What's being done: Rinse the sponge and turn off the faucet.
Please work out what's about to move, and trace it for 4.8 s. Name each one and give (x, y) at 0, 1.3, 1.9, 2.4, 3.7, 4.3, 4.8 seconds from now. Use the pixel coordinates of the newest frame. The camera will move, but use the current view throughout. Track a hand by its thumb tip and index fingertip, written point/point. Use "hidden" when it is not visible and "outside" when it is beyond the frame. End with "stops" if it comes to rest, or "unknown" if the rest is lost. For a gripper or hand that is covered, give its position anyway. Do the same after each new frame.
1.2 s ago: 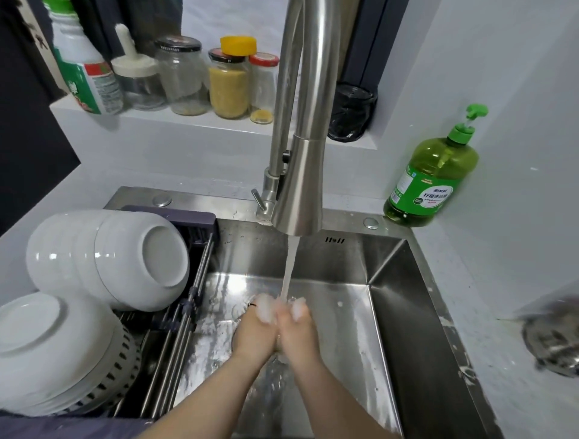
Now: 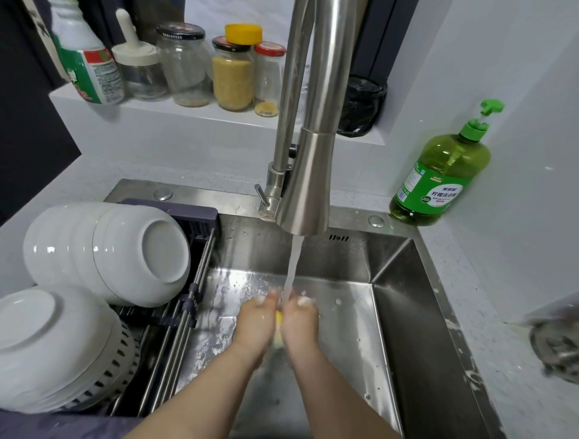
yellow sponge: (279, 320) (276, 299) (274, 312) (279, 321) (280, 317) (298, 313) (314, 309)
left hand: (273, 285)/(280, 309) (290, 294)/(288, 296) (269, 283)/(272, 282) (272, 277)/(278, 299) (278, 289)/(272, 292) (285, 290)/(287, 314) unknown
right hand: (286, 286)/(280, 304) (287, 289)/(279, 295) (275, 286)/(279, 285) (290, 282)/(281, 301) (291, 283)/(286, 294) (290, 288)/(278, 306) (330, 272)/(321, 284)

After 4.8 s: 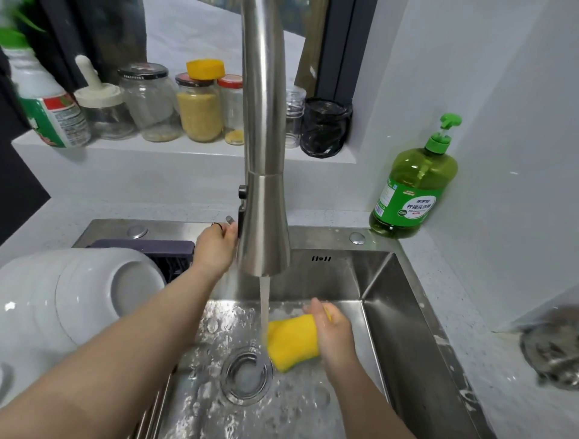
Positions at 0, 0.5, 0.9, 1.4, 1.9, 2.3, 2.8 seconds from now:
yellow sponge: (297, 339) (304, 323) (295, 340) (310, 376) (321, 297) (321, 235) (312, 232)
right hand: (311, 298)/(302, 312) (326, 288)/(314, 299) (307, 324)/(303, 336) (323, 340)/(306, 347) (332, 301)/(340, 283) (330, 235)/(335, 222) (314, 240)/(314, 225)

